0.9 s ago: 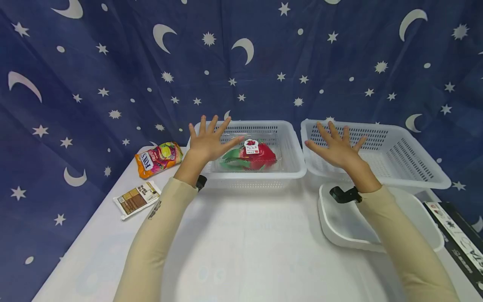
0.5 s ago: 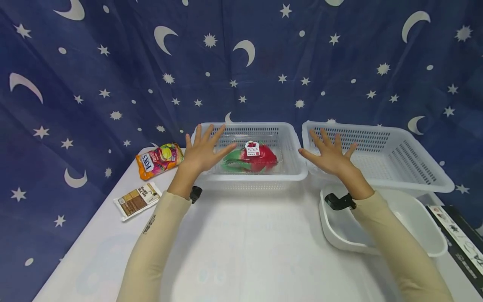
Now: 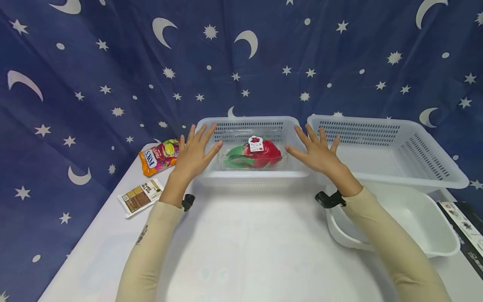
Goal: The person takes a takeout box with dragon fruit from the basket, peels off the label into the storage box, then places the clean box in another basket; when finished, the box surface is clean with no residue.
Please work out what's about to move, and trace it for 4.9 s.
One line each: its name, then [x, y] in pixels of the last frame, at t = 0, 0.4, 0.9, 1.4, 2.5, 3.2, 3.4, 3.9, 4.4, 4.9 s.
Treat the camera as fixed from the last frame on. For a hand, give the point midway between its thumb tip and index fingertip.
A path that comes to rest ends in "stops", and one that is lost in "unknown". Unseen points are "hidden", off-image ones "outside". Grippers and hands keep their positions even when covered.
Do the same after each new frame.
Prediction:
left hand: [218, 135] [206, 140] [201, 150] [200, 151] stops
right hand: [290, 137] [279, 136] [274, 139] [274, 141] [275, 145] [274, 141] [274, 140] [273, 137] [273, 135] [277, 134]

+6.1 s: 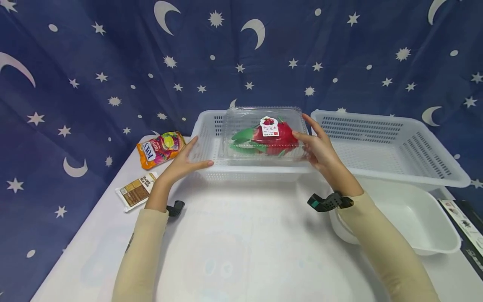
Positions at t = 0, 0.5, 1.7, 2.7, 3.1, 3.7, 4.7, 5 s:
clear plastic box with dragon fruit: [265, 137] [266, 135] [269, 156] [267, 177] [269, 189] [274, 208] [272, 217] [273, 217]
white and red fruit label sticker: [269, 127] [272, 125] [278, 146] [273, 168] [276, 181] [281, 201] [277, 212] [276, 210]
right hand: [298, 122] [303, 122] [311, 137] [314, 162] [318, 179] [324, 201] [313, 208] [313, 207]

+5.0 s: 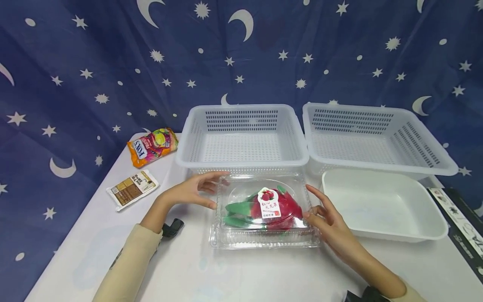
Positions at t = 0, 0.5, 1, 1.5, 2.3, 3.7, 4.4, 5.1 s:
right hand: [305, 200] [305, 203] [308, 205] [315, 205] [292, 200] [265, 194] stops

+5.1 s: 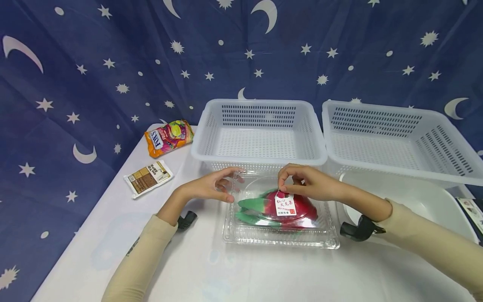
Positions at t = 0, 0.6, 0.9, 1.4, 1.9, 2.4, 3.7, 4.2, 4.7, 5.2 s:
white and red fruit label sticker: [285, 204] [285, 205] [286, 206] [287, 207] [291, 208] [298, 210] [331, 210] [354, 202] [372, 206] [380, 208]
right hand: [281, 191] [285, 191] [291, 193] [296, 197] [306, 205] [315, 207] [347, 201] [367, 195] [383, 197] [390, 200]

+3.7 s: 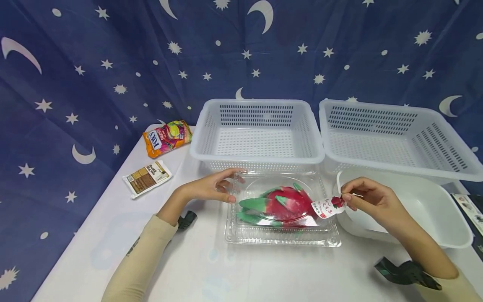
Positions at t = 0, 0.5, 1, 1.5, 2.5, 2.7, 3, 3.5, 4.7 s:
white and red fruit label sticker: [328, 207] [351, 198] [369, 202] [377, 205] stops
right hand: [344, 197] [364, 192] [380, 194] [387, 197] [389, 199] [392, 197] [392, 195] [413, 191] [470, 175]

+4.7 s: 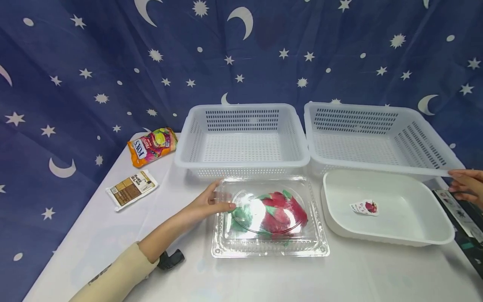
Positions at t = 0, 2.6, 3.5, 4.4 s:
clear plastic box with dragon fruit: [269, 216] [285, 208] [320, 176] [340, 142]
left hand: [226, 190] [239, 181] [269, 148] [291, 122]

